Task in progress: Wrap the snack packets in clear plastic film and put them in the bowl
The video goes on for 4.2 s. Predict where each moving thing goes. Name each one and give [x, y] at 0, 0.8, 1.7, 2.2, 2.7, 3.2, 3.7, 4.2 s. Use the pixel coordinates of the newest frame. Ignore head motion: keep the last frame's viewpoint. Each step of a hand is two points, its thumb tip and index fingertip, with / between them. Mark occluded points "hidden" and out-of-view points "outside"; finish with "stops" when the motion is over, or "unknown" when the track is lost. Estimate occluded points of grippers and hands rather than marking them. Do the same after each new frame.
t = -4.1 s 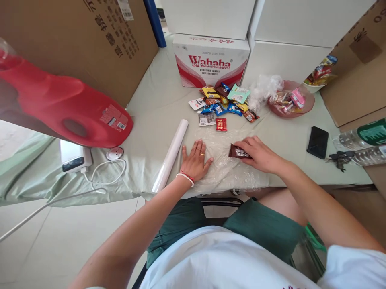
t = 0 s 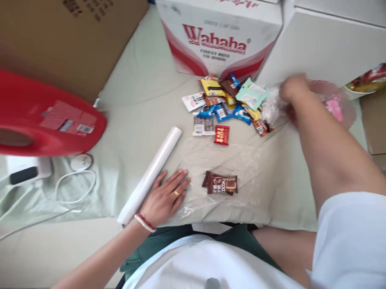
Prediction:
clear plastic film sheet: [226, 181] [226, 181] [226, 181] [219, 175] [215, 168] [223, 174] [215, 175] [219, 179]
left hand: [181, 193]/[190, 182] [174, 216]/[192, 199] [183, 209]/[194, 200] [182, 193]/[187, 190] [177, 170]/[173, 159] [202, 170]/[202, 157] [200, 164]/[196, 153] [202, 175]/[194, 166]
right hand: [275, 75]/[275, 74] [240, 213]/[234, 205] [222, 191]/[220, 180] [238, 206]/[233, 205] [241, 161]/[240, 156] [227, 155]/[227, 152] [221, 187]/[208, 182] [218, 195]/[207, 186]

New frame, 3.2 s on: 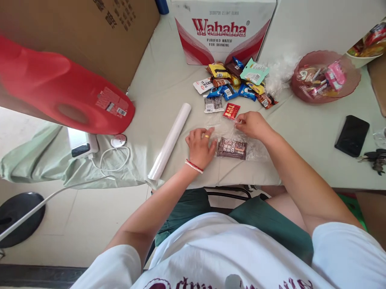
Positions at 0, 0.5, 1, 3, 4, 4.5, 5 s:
brown cocoa snack packets: [232, 149] [227, 146] [230, 147] [274, 118] [318, 98] [342, 87] [342, 87]
clear plastic film sheet: [234, 146] [227, 146] [231, 147] [275, 117] [318, 98] [342, 87] [342, 87]
clear plastic film sheet: hidden hidden hidden hidden hidden [288, 79] [249, 138]
left hand: [215, 139]/[214, 129] [213, 137]/[208, 128] [216, 145]/[208, 136] [196, 165]/[202, 159] [196, 166]/[202, 159] [195, 167]/[198, 161] [245, 158]/[242, 148]
right hand: [236, 126]/[236, 125] [233, 152]/[221, 151] [231, 159]/[220, 154] [289, 114]/[287, 101] unknown

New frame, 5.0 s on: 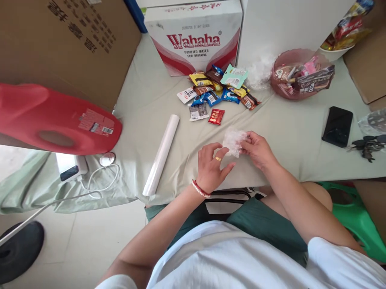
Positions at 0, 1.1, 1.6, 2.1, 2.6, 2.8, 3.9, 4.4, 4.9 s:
clear plastic film sheet: [234, 142] [220, 144] [217, 147] [207, 145] [212, 145] [208, 144] [208, 146] [216, 138] [226, 149]
left hand: [233, 162]/[228, 152] [198, 143]/[195, 148] [196, 145]/[191, 149] [183, 142]/[179, 147] [190, 145]/[185, 149] [188, 144]/[183, 148] [196, 144]/[192, 148] [190, 145]/[186, 146] [205, 149]/[198, 132]
right hand: [236, 141]/[241, 139] [237, 140]/[238, 143] [234, 149]/[237, 143] [241, 143]/[245, 143] [229, 148]/[233, 142] [232, 144]/[236, 147] [230, 145]/[234, 147] [236, 146]/[242, 142] [241, 154]/[244, 150]

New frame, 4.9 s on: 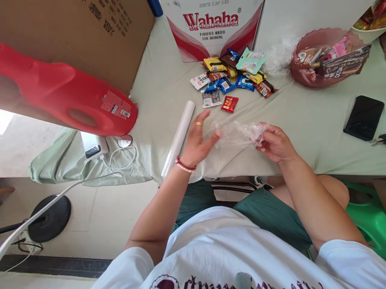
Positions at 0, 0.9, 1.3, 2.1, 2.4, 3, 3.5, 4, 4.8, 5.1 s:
clear plastic film sheet: [239, 133] [231, 141] [230, 142] [226, 135] [227, 140] [237, 137] [228, 133] [238, 130] [234, 127] [236, 129]
left hand: [220, 132]/[212, 115] [220, 128]/[216, 140] [215, 131]/[217, 136] [235, 159]/[216, 139] [219, 155]/[211, 142] [226, 140]/[224, 151] [199, 140]/[193, 127] [222, 127]/[219, 129] [209, 125]/[204, 126] [216, 137]/[215, 128]
right hand: [255, 138]/[259, 135] [272, 116]/[277, 116] [233, 148]/[234, 145] [227, 158]/[229, 155] [239, 145]/[242, 145] [236, 143]/[238, 139] [260, 138]/[261, 142] [243, 140]/[247, 122] [251, 125]/[257, 127] [253, 135]/[255, 125]

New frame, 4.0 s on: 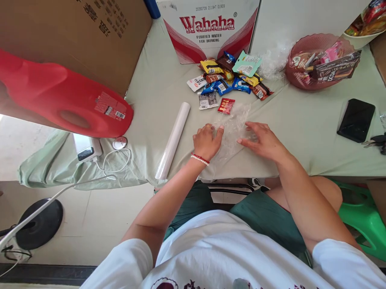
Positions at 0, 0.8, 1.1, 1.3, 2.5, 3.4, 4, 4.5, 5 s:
clear plastic film sheet: [233, 132] [230, 129] [232, 131] [233, 132] [242, 135] [231, 139] [222, 144] [217, 134] [219, 134]
left hand: [218, 129]/[215, 132] [205, 127]/[200, 129] [212, 140]/[211, 130] [215, 146]/[220, 139] [216, 134]/[214, 137] [207, 143]/[203, 149] [202, 129]/[196, 129] [193, 113]/[191, 116] [196, 149]/[210, 136]
right hand: [239, 142]/[243, 124] [246, 128]/[253, 130] [248, 137]/[250, 127] [249, 136]/[251, 125] [257, 167]/[249, 161] [228, 139]/[227, 129] [215, 138]/[218, 125] [219, 135]/[219, 124] [218, 137]/[220, 125]

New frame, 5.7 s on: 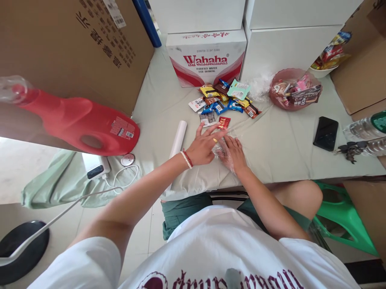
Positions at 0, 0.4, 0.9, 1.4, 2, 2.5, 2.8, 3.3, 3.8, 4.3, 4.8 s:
clear plastic film sheet: [223, 151] [220, 153] [223, 154] [228, 154] [232, 152] [227, 154] stops
grey and white snack packet: [208, 118] [208, 118] [208, 118] [208, 118] [208, 118] [205, 119] [228, 101] [219, 153] stops
small red snack packet: [224, 123] [224, 123] [224, 123] [224, 123] [224, 123] [224, 123] [224, 123] [222, 126] [232, 130] [224, 152] [222, 152]
left hand: [213, 151]/[227, 132] [200, 170]/[206, 175] [200, 167]/[201, 167] [218, 152]/[217, 140] [216, 156]/[210, 142] [216, 156]/[209, 142] unknown
right hand: [219, 150]/[219, 140] [219, 150]/[219, 140] [214, 153]/[218, 139] [217, 154]/[217, 141] [256, 121]/[257, 121] [209, 119]/[212, 116] [233, 104]/[232, 99] [223, 126]/[216, 127] [231, 135]/[226, 123] [225, 160]/[221, 145] [220, 158]/[219, 143]

